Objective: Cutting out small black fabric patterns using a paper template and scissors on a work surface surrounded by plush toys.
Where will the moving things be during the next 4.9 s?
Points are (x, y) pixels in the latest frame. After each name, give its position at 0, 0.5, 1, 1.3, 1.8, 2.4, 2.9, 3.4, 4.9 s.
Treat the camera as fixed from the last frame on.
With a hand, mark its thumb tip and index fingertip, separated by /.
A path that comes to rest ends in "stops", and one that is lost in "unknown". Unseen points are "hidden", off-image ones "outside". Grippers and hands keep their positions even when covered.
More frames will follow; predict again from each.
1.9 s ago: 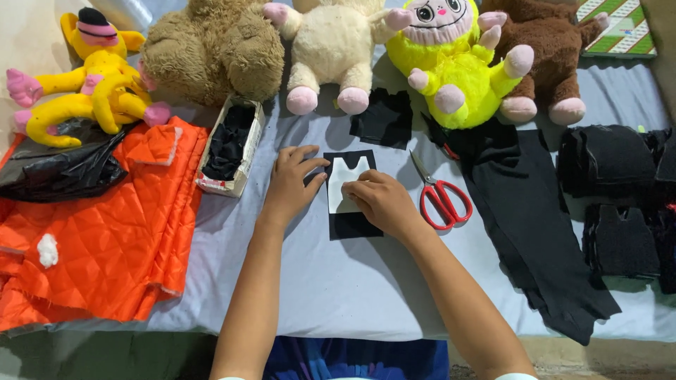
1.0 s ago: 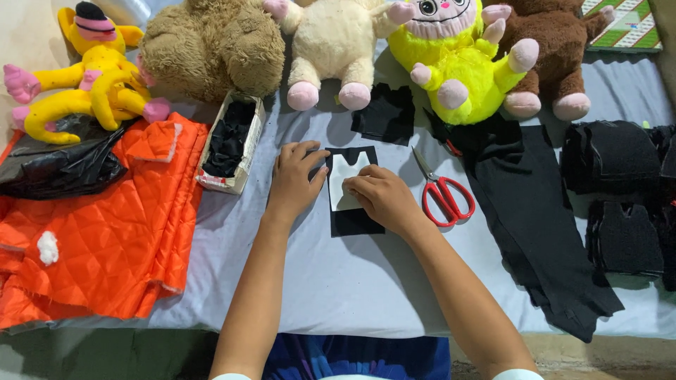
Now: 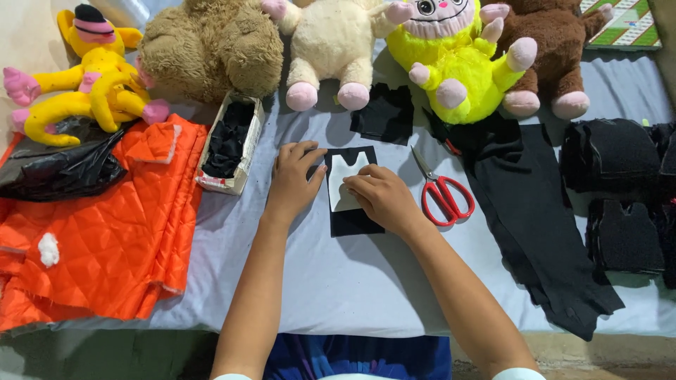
small yellow chalk: hidden hidden hidden hidden (388, 157) (377, 166) (374, 166) hidden hidden
left hand: (324, 167)/(326, 154) (325, 169)/(328, 155) (325, 168)/(328, 154) (339, 170)/(346, 155) (379, 192)/(369, 163) (376, 190)/(367, 162) (371, 194)/(367, 163) (365, 197)/(365, 167) (372, 192)/(367, 163)
right hand: (353, 189)/(349, 190) (348, 192)/(346, 192) (348, 191)/(345, 192) (374, 162)/(368, 161) (391, 158)/(388, 151) (384, 167)/(378, 161) (378, 168)/(375, 165) (372, 152)/(370, 149) (380, 167)/(375, 162)

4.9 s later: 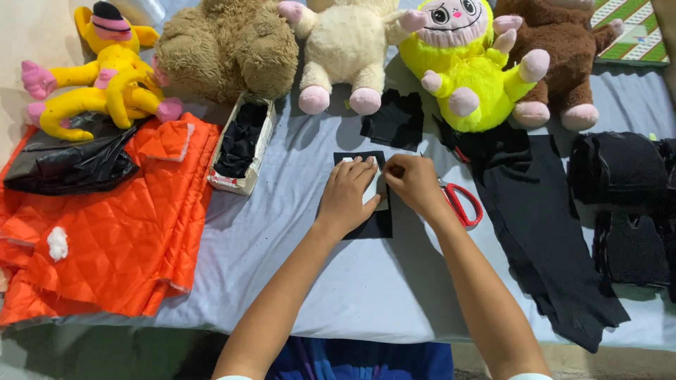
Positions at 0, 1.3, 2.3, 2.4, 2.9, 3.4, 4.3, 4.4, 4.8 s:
small yellow chalk: hidden hidden (405, 202) (405, 199) (400, 201) (392, 202) (376, 202) hidden hidden
left hand: (380, 197)/(377, 168) (383, 191)/(377, 169) (383, 192)/(376, 169) (382, 191)/(377, 170) (382, 191)/(377, 170) (383, 191)/(376, 170) (344, 193)/(373, 176) (343, 192)/(373, 174) (345, 199)/(370, 174)
right hand: (389, 172)/(384, 167) (391, 188)/(389, 186) (409, 207)/(406, 200) (408, 206)/(406, 199) (405, 203)/(402, 198) (397, 203)/(394, 199) (385, 206)/(375, 200) (380, 208)/(371, 204) (352, 213)/(345, 214)

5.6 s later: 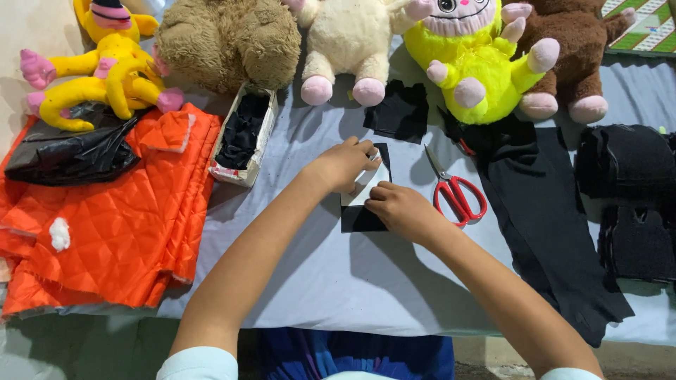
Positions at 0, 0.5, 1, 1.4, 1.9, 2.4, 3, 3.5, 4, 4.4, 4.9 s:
left hand: (350, 194)/(373, 167) (346, 192)/(373, 168) (346, 193)/(373, 168) (349, 196)/(373, 167) (348, 192)/(372, 167) (346, 189)/(373, 165) (366, 193)/(372, 186) (372, 207)/(374, 183) (367, 226)/(373, 194) (370, 223)/(375, 189) (374, 222)/(372, 197)
right hand: (374, 207)/(372, 209) (412, 206)/(407, 209) (389, 204)/(384, 206) (365, 207)/(361, 209) (342, 209)/(337, 211) (394, 210)/(383, 203) (399, 211)/(386, 198) (381, 168)/(375, 162) (340, 182)/(340, 180) (344, 167)/(344, 163) (344, 181)/(343, 179)

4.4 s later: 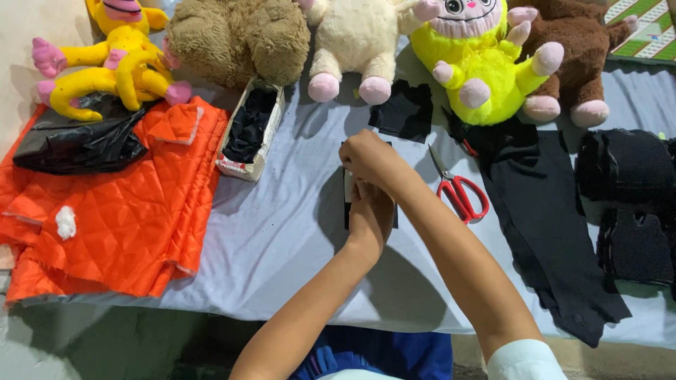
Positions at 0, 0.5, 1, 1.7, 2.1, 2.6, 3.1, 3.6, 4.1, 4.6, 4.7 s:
right hand: (349, 165)/(349, 161) (350, 179)/(349, 177) (351, 164)/(351, 167) (357, 152)/(354, 151) (351, 163)/(349, 164) (357, 136)/(357, 140) (351, 163)/(350, 165) (346, 169)/(344, 171) (348, 171)/(345, 171) (354, 164)/(352, 164) (353, 168)/(350, 167)

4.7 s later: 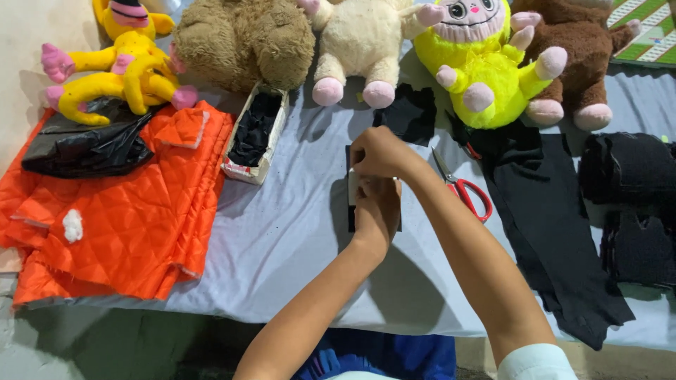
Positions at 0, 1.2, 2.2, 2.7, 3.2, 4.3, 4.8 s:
left hand: (378, 218)/(382, 190) (382, 199)/(384, 193) (380, 191)/(373, 176) (377, 189)/(370, 175) (387, 185)/(374, 168) stops
right hand: (356, 170)/(353, 170) (375, 155)/(374, 146) (374, 155)/(370, 144) (378, 143)/(368, 135) (366, 146)/(359, 146) (363, 145)/(357, 151) (363, 140)/(360, 144)

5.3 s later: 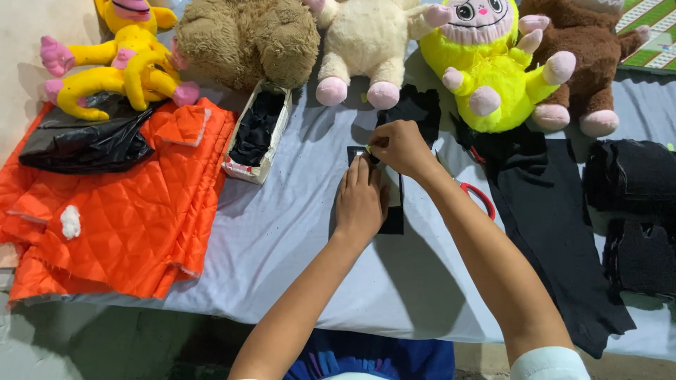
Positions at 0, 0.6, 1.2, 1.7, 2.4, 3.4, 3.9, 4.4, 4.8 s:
white paper template: (375, 179) (376, 179) (376, 180) (374, 180) (374, 181) (376, 181) (371, 178) (316, 163) (316, 163)
small yellow chalk: (368, 149) hidden hidden hidden hidden hidden (406, 155) (384, 171) (426, 154)
left hand: (383, 190)/(375, 172) (373, 190)/(371, 167) (375, 191)/(373, 169) (385, 194)/(375, 166) (388, 188)/(374, 170) (387, 191)/(374, 174) (378, 188)/(368, 166) (381, 179)/(384, 161) (336, 152)/(337, 149)
right hand: (376, 148)/(369, 145) (377, 159)/(369, 155) (375, 155)/(368, 153) (385, 162)/(377, 165) (389, 155)/(382, 158) (397, 146)/(394, 151) (412, 157)/(407, 150) (397, 172)/(388, 164) (429, 156)/(426, 154)

